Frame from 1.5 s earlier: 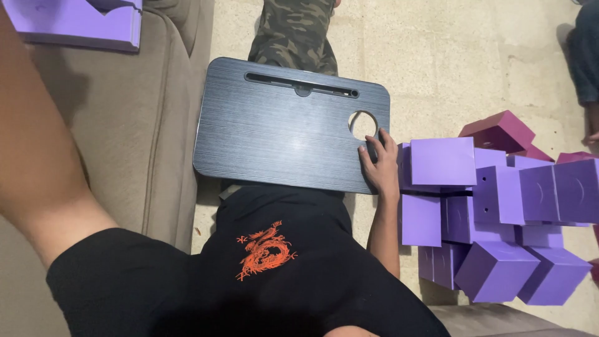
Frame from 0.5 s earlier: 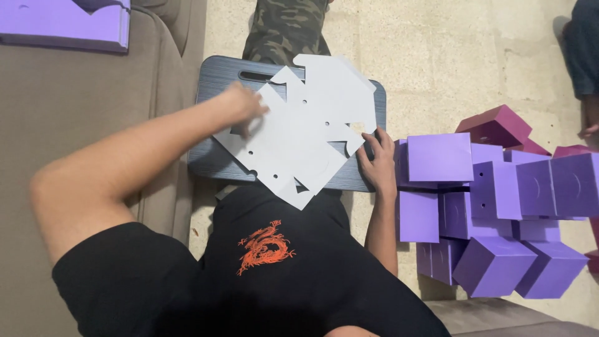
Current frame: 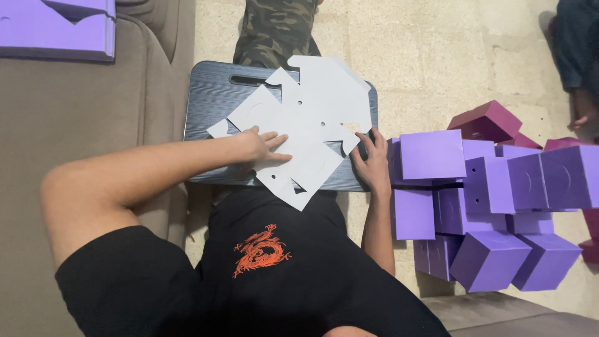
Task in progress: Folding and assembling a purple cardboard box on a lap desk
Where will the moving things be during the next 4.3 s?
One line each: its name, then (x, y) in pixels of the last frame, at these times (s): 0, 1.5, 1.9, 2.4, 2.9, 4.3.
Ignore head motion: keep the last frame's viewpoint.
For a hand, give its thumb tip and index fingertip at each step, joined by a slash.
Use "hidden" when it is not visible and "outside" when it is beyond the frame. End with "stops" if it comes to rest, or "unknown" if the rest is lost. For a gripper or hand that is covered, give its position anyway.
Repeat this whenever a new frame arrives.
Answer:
purple and white cardboard box blank: (298, 126) (279, 108) (274, 109) (273, 110) (274, 110) (272, 121)
left hand: (239, 172)/(289, 157) (294, 146)/(313, 118) (291, 152)/(306, 142) (274, 161)/(298, 142) (274, 162)/(297, 143) (330, 149)/(326, 133)
right hand: (352, 149)/(356, 136) (350, 147)/(357, 135) (349, 147)/(356, 135) (349, 147)/(356, 135) (349, 147)/(356, 135) (334, 155)/(337, 155)

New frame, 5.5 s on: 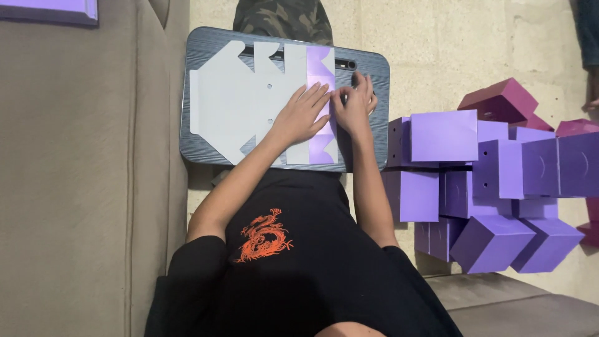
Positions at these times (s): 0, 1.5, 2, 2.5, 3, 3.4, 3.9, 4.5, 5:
purple and white cardboard box blank: (270, 103) (272, 107) (282, 105) (295, 107) (288, 109) (272, 90) (263, 88) (263, 88) (268, 93)
left hand: (331, 117)/(332, 95) (329, 117)/(327, 99) (341, 115)/(330, 80) (304, 114)/(302, 85) (313, 120)/(313, 94) (297, 96)/(286, 73) (293, 95)/(279, 73) (294, 98)/(281, 74) (299, 106)/(288, 81)
right hand: (332, 94)/(335, 98) (335, 85)/(339, 86) (330, 90)/(335, 72) (312, 106)/(310, 87) (311, 103)/(312, 98) (307, 115)/(311, 113) (306, 115)/(308, 114) (305, 114)/(307, 113) (303, 110)/(307, 109)

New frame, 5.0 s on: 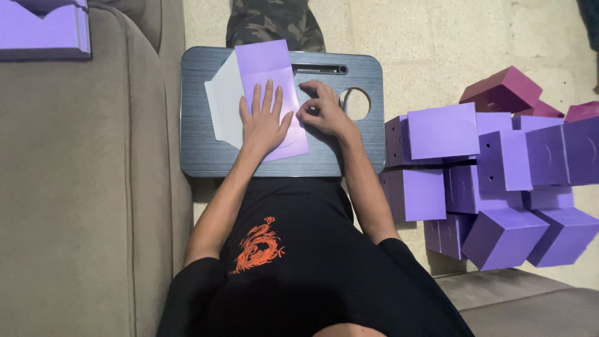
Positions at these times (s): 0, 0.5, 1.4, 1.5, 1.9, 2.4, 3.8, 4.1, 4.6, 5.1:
purple and white cardboard box blank: (260, 103) (262, 105) (267, 117) (267, 117) (267, 118) (268, 113) (304, 118) (304, 116) (298, 120) (296, 119)
left hand: (292, 113)/(279, 89) (294, 119)/(284, 95) (295, 138)/(290, 112) (295, 139)/(291, 112) (295, 139)/(291, 113) (291, 128)/(289, 104) (258, 124)/(242, 113) (257, 121)/(250, 111) (291, 130)/(296, 109) (309, 142)/(312, 124)
right hand: (297, 117)/(301, 115) (297, 112)/(299, 111) (299, 103)/(302, 104) (300, 102)/(302, 103) (304, 93)/(307, 95) (304, 93)/(311, 91) (361, 77)/(352, 61) (363, 76)/(354, 69) (329, 88)/(331, 80) (312, 97)/(309, 83)

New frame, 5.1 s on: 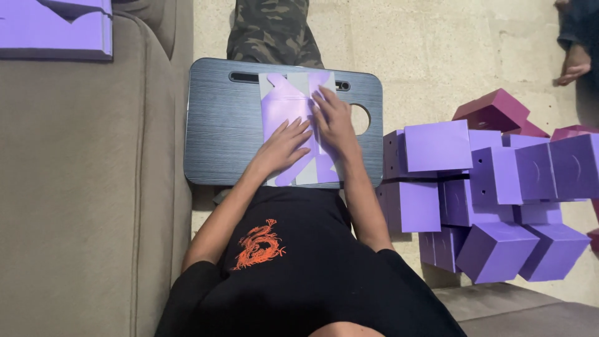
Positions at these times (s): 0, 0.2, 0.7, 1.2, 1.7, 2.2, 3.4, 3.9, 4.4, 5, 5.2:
purple and white cardboard box blank: (298, 128) (298, 127) (300, 127) (299, 124) (298, 125) (299, 125) (300, 124) (278, 118) (278, 108) (291, 107) (296, 109)
left hand: (310, 150)/(313, 133) (298, 147)/(292, 143) (275, 159)/(270, 158) (273, 140)/(268, 139) (269, 105)/(265, 106) (267, 88)/(263, 90) (284, 144)/(268, 120) (232, 130)/(239, 129) (225, 115)/(244, 109) (245, 117)/(257, 113) (248, 120)/(261, 116)
right hand: (314, 107)/(311, 94) (307, 112)/(307, 96) (305, 114)/(307, 96) (306, 112)/(306, 95) (306, 113)/(306, 96) (307, 112)/(307, 95) (330, 99)/(322, 85) (273, 186)/(263, 180) (256, 189)/(252, 180) (270, 156)/(272, 155) (272, 132)/(285, 131)

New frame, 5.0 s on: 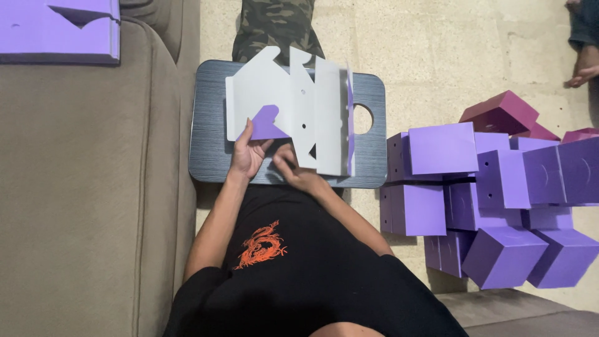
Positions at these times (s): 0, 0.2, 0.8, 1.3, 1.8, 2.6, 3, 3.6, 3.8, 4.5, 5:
purple and white cardboard box blank: (295, 109) (300, 111) (311, 111) (315, 110) stops
left hand: (249, 119)/(262, 115) (252, 122)/(265, 118) (283, 132)/(280, 127) (278, 127)/(289, 142) (282, 130)/(289, 146) (290, 133)/(295, 151) (283, 131)/(292, 151) (277, 127)/(286, 148) (278, 126)/(288, 148) (269, 126)/(285, 148) (266, 125)/(282, 145)
right hand: (274, 157)/(275, 157) (276, 134)/(288, 133) (306, 133)/(294, 147) (303, 128)/(285, 144) (306, 135)/(294, 150) (296, 133)/(291, 150) (298, 132)/(291, 156) (305, 132)/(295, 146) (298, 133)/(293, 148) (307, 133)/(294, 145) (307, 134)/(295, 145)

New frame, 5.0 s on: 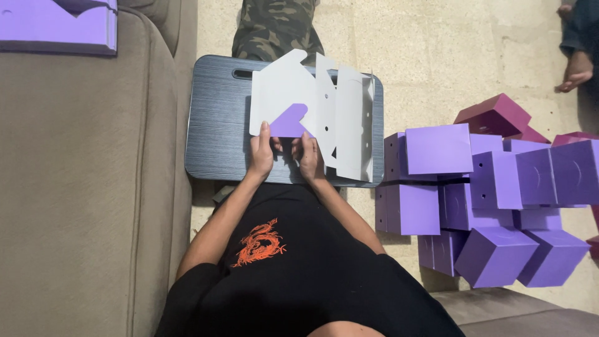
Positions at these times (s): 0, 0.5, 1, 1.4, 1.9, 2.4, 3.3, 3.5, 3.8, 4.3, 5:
purple and white cardboard box blank: (314, 111) (310, 110) (306, 108) (306, 108) (300, 108) (294, 110) (290, 109) (290, 107) (290, 106) (298, 83) (290, 84)
left hand: (264, 123)/(280, 143) (278, 127)/(288, 144) (270, 125)/(281, 141) (267, 124)/(277, 141) (284, 132)/(290, 146) (279, 131)/(285, 146) (284, 132)/(288, 148) (283, 131)/(288, 145) (291, 130)/(295, 145) (292, 101)/(294, 119) (285, 99)/(291, 119)
right hand: (305, 132)/(292, 144) (296, 133)/(286, 146) (308, 135)/(290, 145) (308, 129)/(298, 140) (300, 130)/(292, 148) (300, 131)/(292, 146) (302, 129)/(289, 143) (304, 129)/(292, 143) (304, 127)/(293, 142) (307, 105)/(298, 122) (300, 112)/(292, 124)

